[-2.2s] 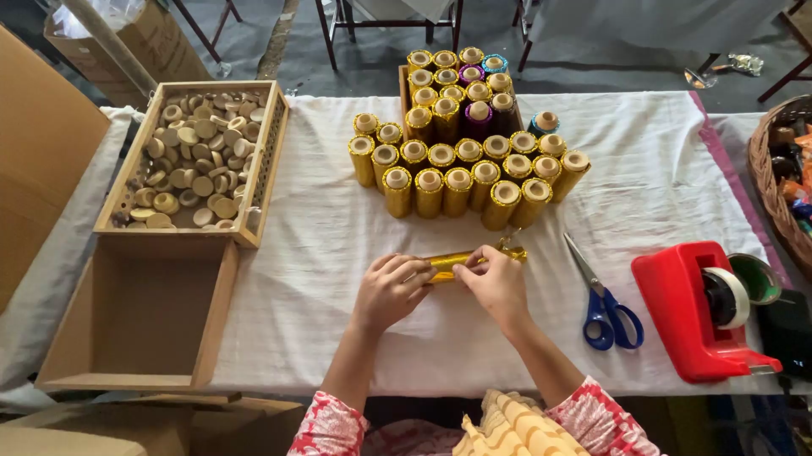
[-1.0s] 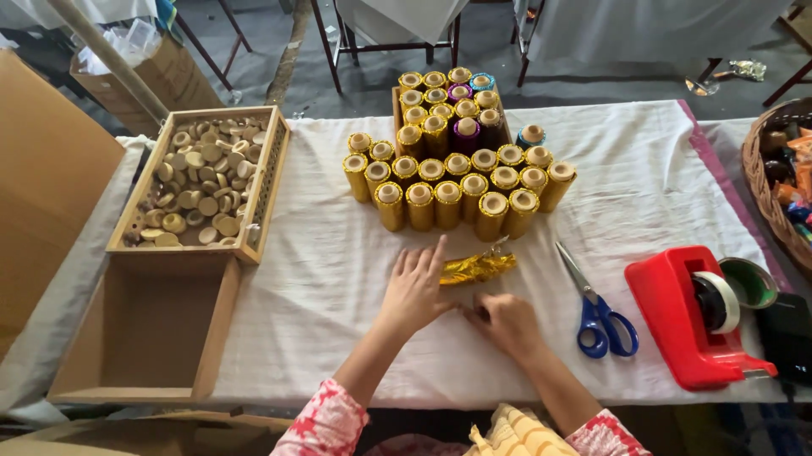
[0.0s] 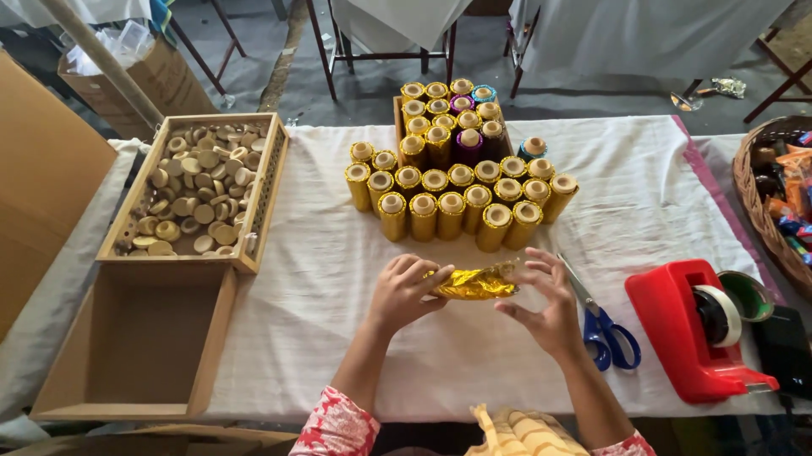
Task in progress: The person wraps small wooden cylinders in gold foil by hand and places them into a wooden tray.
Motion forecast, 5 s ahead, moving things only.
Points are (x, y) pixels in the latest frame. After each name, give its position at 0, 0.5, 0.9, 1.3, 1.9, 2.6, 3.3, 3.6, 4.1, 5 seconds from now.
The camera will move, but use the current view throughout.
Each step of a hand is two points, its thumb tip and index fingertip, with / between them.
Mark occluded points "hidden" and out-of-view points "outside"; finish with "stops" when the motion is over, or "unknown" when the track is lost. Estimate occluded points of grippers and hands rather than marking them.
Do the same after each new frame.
gold foil-wrapped cylinder: (466, 284) (473, 288) (473, 287) (470, 283) (475, 292) (442, 267) stops
left hand: (443, 296)/(452, 269) (442, 296)/(457, 271) (443, 301)/(456, 272) (446, 298)/(451, 269) (455, 308)/(457, 277) (444, 292)/(441, 259) (444, 315)/(441, 252) (431, 274)/(425, 240) (443, 271)/(441, 259) (442, 269)/(438, 243)
right hand: (500, 303)/(512, 278) (518, 281)/(523, 259) (514, 300)/(525, 255) (535, 294)/(547, 256) (539, 300)/(551, 259) (528, 246)/(513, 245) (481, 269)/(468, 253) (484, 273)/(473, 271) (464, 288)/(457, 268) (452, 292)/(460, 260)

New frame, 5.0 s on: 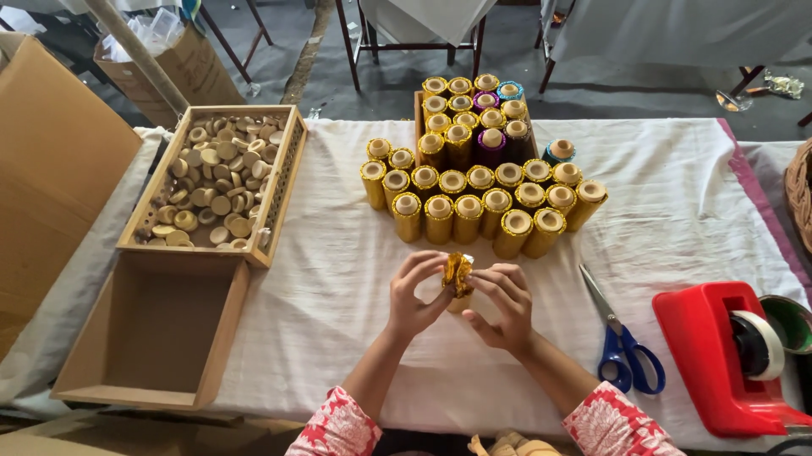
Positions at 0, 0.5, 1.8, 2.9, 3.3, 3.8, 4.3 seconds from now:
left hand: (451, 284)/(448, 256) (450, 278)/(447, 268) (437, 286)/(448, 274) (471, 319)/(472, 264) (463, 314)/(465, 276) (225, 215)/(170, 208) (210, 220)/(175, 219)
right hand: (461, 309)/(470, 276) (458, 311)/(465, 284) (451, 320)/(460, 282) (446, 326)/(458, 289) (450, 313)/(460, 291) (450, 306)/(453, 287) (451, 307)/(451, 287)

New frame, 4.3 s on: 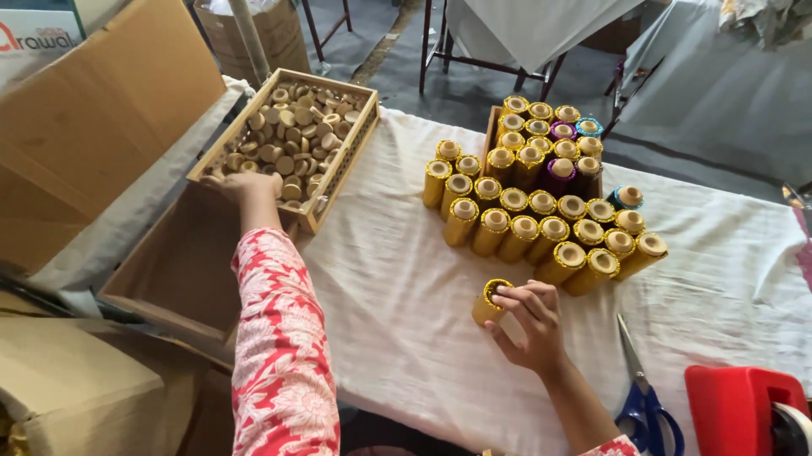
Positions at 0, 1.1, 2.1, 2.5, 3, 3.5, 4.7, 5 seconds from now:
gold foil-wrapped cylinder: (492, 303) (499, 304) (498, 306) (496, 305) (497, 304) (497, 307) (427, 223) (434, 219)
round wooden cap: hidden (499, 261) (502, 296) (501, 295) (502, 295) (502, 299) (425, 211) (435, 205)
left hand: (272, 177)/(241, 168) (502, 274)/(517, 251) (514, 330)/(517, 298) (513, 325)/(512, 301) (514, 324)/(512, 297) (490, 334)/(497, 288) (435, 243)/(419, 221) (430, 243)/(418, 223)
right hand: (489, 319)/(496, 299) (497, 321)/(510, 298) (493, 343)/(499, 298) (483, 333)/(498, 298) (481, 331)/(498, 298) (492, 334)/(515, 291) (539, 291)/(533, 289) (535, 292)/(528, 292)

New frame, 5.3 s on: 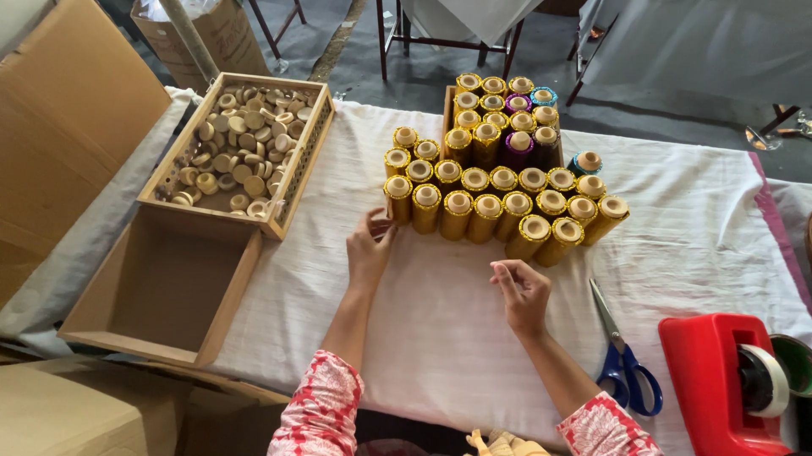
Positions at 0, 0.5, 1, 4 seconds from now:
left hand: (394, 227)/(387, 209) (413, 222)/(389, 182) (413, 221)/(387, 182) (155, 429)/(120, 417)
right hand: (499, 265)/(493, 265) (495, 266)/(491, 267) (494, 265)/(489, 268) (465, 284)/(471, 280)

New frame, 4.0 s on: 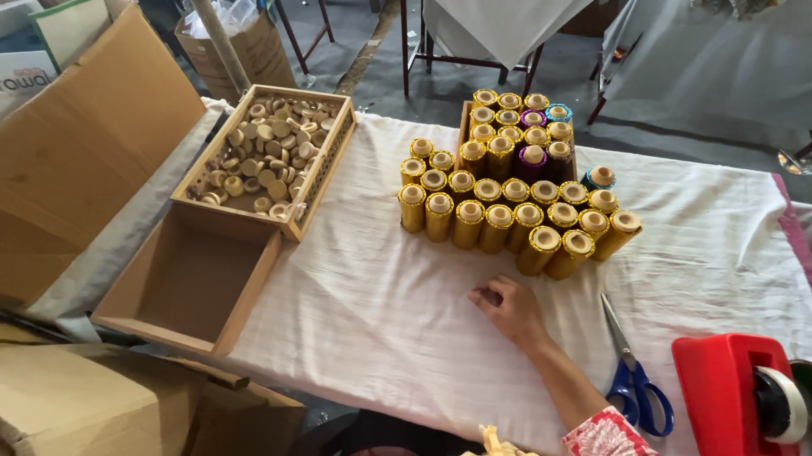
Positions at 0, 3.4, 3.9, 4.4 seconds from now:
right hand: (470, 297)/(477, 293) (487, 281)/(481, 287) (485, 282)/(480, 288) (505, 291)/(479, 286)

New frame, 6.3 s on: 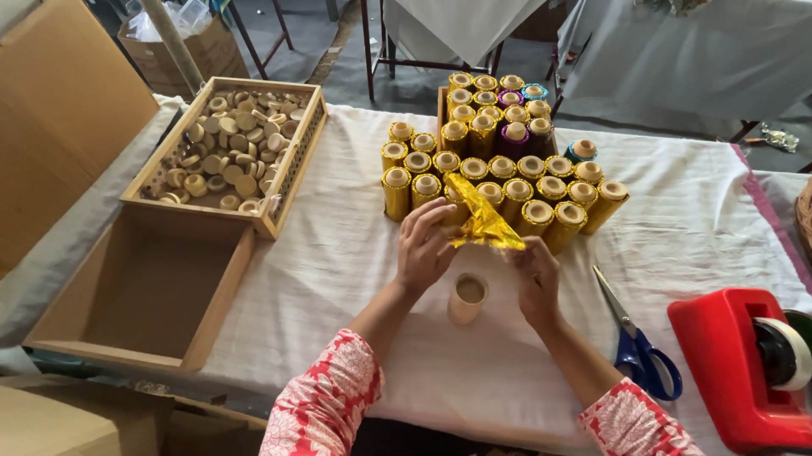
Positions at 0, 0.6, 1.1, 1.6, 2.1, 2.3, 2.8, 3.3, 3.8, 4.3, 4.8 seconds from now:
gold and silver foil sheet: (481, 218) (480, 232) (478, 238) (483, 247) (481, 222) (481, 221) (478, 229) (487, 205) (500, 211) (501, 210) (478, 232)
left hand: (460, 239)/(455, 227) (459, 231)/(446, 202) (469, 241)/(453, 197) (473, 247)/(470, 210) (465, 231)/(443, 192) (471, 237)/(449, 193) (427, 214)/(425, 212) (423, 218)/(435, 197) (439, 225)/(448, 198) (448, 241)/(450, 190) (434, 237)/(444, 221)
right hand: (511, 254)/(511, 250) (524, 239)/(522, 241) (497, 254)/(499, 244) (474, 267)/(480, 252) (478, 267)/(483, 256) (486, 258)/(492, 248) (499, 261)/(499, 254) (532, 249)/(519, 240) (540, 232)/(545, 226) (547, 237)/(549, 218) (467, 306)/(475, 262)

